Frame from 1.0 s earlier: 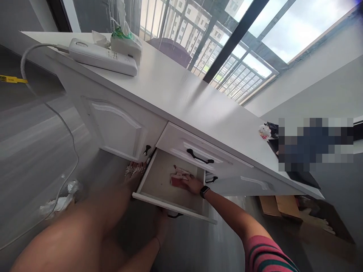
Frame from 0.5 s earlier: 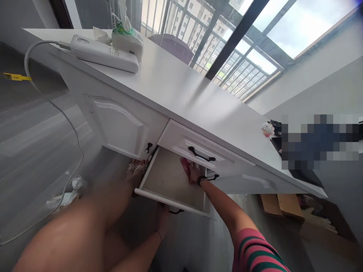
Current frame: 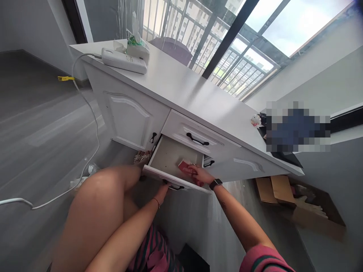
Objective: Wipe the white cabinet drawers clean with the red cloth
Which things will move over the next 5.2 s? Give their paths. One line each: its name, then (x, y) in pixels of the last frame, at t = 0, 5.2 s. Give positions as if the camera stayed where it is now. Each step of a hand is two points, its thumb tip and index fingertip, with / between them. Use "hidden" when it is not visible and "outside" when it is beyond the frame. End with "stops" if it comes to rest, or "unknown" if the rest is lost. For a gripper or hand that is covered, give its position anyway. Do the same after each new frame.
red cloth with white trim: (189, 171) (190, 200)
white drawer with black handle: (175, 184) (188, 156)
left hand: (173, 182)/(171, 181) (194, 204)/(185, 186)
right hand: (194, 176)/(187, 168) (190, 205)/(202, 188)

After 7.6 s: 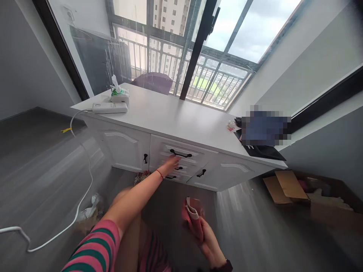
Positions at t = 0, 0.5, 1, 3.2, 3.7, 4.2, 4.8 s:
red cloth with white trim: (193, 218) (202, 206) (214, 191) (185, 161) hidden hidden (209, 189)
white drawer with black handle: (181, 153) (180, 158) (177, 180) (177, 191) (177, 190) (176, 190) (176, 186)
left hand: (181, 158)/(178, 156) (180, 157)/(179, 159) (177, 184)/(181, 184) (176, 194)/(180, 195) (175, 194)/(180, 194) (176, 193)/(181, 194) (176, 193)/(177, 191)

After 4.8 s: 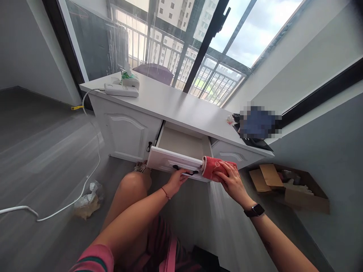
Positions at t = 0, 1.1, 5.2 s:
red cloth with white trim: (217, 168) (190, 162) (191, 217)
white drawer with black handle: (185, 168) (186, 167) (187, 142)
left hand: (187, 173)/(187, 171) (190, 181)/(188, 171) (186, 210)/(188, 209)
right hand: (221, 177)/(214, 173) (188, 171)/(183, 166) (192, 219)/(190, 210)

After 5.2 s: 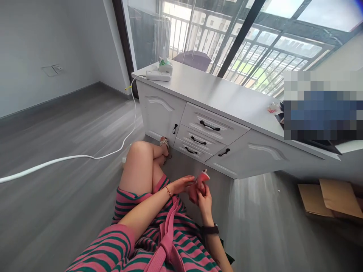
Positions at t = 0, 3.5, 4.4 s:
red cloth with white trim: (199, 186) (194, 146) (202, 144)
white drawer with black handle: (199, 141) (191, 156) (191, 159)
left hand: (194, 178)/(197, 180) (177, 134)/(178, 133) (189, 160)/(187, 159)
right hand: (198, 188)/(200, 182) (195, 149)/(192, 147) (203, 150)/(199, 144)

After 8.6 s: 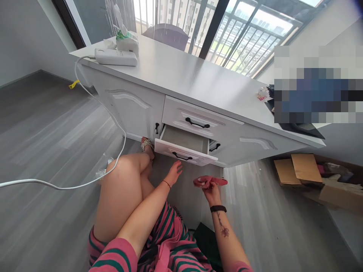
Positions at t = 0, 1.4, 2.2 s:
red cloth with white trim: (209, 181) (144, 190) (137, 169)
right hand: (209, 180)/(212, 180) (159, 215)/(145, 206) unknown

